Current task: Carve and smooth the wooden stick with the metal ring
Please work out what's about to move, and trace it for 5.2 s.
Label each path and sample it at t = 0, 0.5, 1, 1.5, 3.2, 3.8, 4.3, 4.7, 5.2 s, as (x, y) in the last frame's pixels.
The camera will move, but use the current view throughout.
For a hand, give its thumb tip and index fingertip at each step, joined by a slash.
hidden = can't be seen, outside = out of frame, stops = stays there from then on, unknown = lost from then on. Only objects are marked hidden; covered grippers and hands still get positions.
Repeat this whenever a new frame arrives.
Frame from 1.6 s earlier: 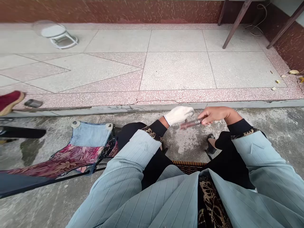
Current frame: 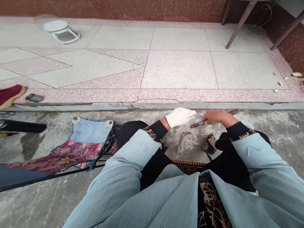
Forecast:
wooden stick with metal ring: (210, 120) (216, 101) (210, 122) (214, 101) (211, 117) (214, 118) (214, 116) (213, 127) (216, 109)
left hand: (194, 117)/(193, 117) (198, 123)/(197, 125) (191, 110)/(189, 110) (199, 125)/(198, 126) unknown
right hand: (205, 124)/(207, 125) (210, 100)/(212, 103) (206, 128)/(208, 129) (209, 102)/(210, 104) (206, 124)/(206, 125) (206, 121)/(204, 120) (209, 117)/(205, 117) (207, 132)/(207, 134) (211, 105)/(210, 107)

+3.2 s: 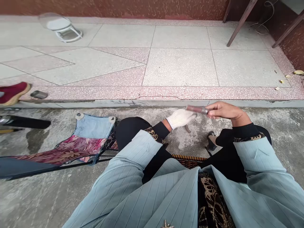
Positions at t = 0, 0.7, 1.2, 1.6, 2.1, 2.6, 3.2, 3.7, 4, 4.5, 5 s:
wooden stick with metal ring: (211, 112) (214, 114) (214, 111) (213, 123) (216, 104) (210, 127) (219, 99) (210, 122) (208, 132) (214, 104) (206, 131)
right hand: (206, 118)/(206, 120) (207, 117)/(204, 116) (209, 112)/(205, 113) (207, 128)/(207, 130) (211, 100)/(210, 103) (208, 133)/(206, 135) (215, 99)/(213, 100) (206, 126)/(208, 128) (208, 138)/(208, 139) (208, 103)/(208, 105) (206, 136)/(207, 137)

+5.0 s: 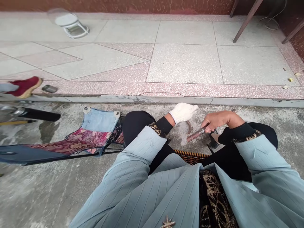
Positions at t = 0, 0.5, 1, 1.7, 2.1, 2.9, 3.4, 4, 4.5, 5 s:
wooden stick with metal ring: (208, 127) (218, 101) (218, 113) (221, 99) (221, 108) (216, 103) (216, 115) (215, 103) (218, 105) (213, 109)
left hand: (196, 111)/(195, 111) (200, 119)/(199, 118) (199, 121)/(198, 120) (201, 120)/(200, 119) (202, 122)/(200, 120) (199, 116)/(197, 116) (197, 123)/(197, 123) (201, 116)/(199, 117) (201, 120)/(198, 119) unknown
right hand: (208, 132)/(208, 134) (211, 100)/(214, 103) (210, 116)/(213, 117) (215, 97)/(218, 101) (212, 107)/(215, 108) (210, 102)/(213, 106) (209, 117)/(210, 118) (209, 105)/(210, 108) (211, 106)/(213, 106) (207, 113)/(207, 116)

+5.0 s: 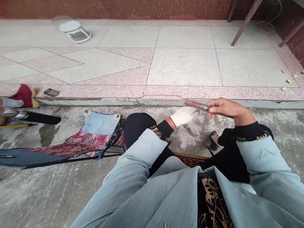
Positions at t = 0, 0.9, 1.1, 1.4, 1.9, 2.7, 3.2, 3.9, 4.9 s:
wooden stick with metal ring: (212, 110) (215, 110) (217, 88) (214, 101) (206, 101) (209, 115) (222, 92) (217, 95) (216, 102)
right hand: (206, 114)/(206, 117) (211, 115)/(212, 118) (212, 88)/(211, 93) (207, 102)/(209, 104) (201, 105)/(199, 107) (206, 118)/(207, 120) (216, 90)/(216, 94) (212, 98)/(209, 101) (211, 105)/(207, 107)

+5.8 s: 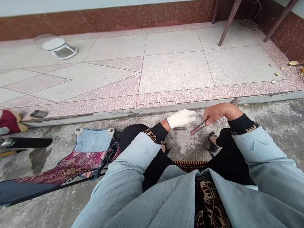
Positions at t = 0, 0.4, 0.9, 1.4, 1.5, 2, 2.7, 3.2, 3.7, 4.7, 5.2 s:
wooden stick with metal ring: (210, 120) (208, 97) (212, 90) (202, 100) (202, 100) (204, 102) (201, 104) (201, 105) (198, 110) (199, 105) (199, 105)
left hand: (197, 118)/(195, 120) (193, 105)/(196, 106) (194, 106)/(196, 109) (196, 108)/(196, 111) (195, 108)/(196, 112) (195, 110)/(195, 109) (193, 109)/(193, 107) (192, 108)/(192, 111) (192, 109)/(188, 111) (189, 106)/(190, 105) (189, 108)/(187, 110)
right hand: (207, 126)/(208, 126) (206, 98)/(206, 102) (208, 86)/(205, 90) (191, 103)/(191, 101) (192, 104)/(191, 102) (196, 106)/(199, 106) (196, 106)/(198, 105) (196, 109)/(197, 109) (192, 112)/(192, 111) (193, 106)/(194, 106) (194, 106)/(195, 106)

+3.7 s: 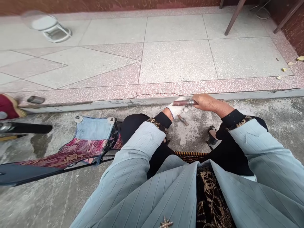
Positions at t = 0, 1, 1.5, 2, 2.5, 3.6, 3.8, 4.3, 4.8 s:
wooden stick with metal ring: (199, 103) (201, 98) (201, 98) (202, 95) (202, 96) (208, 92) (207, 94) (209, 115) (207, 92)
left hand: (194, 102)/(190, 104) (191, 99)/(192, 98) (190, 100)/(188, 102) (191, 96)/(192, 95) (190, 98)/(190, 99) (195, 101)/(194, 103) (194, 104)/(195, 104) (195, 109)/(195, 109) (196, 99)/(196, 101)
right hand: (193, 105)/(193, 104) (195, 99)/(196, 99) (195, 99)/(196, 99) (195, 94)/(197, 96) (195, 97)/(196, 97) (202, 90)/(203, 93) (201, 94)/(203, 93) (210, 122)/(208, 118) (201, 92)/(205, 96)

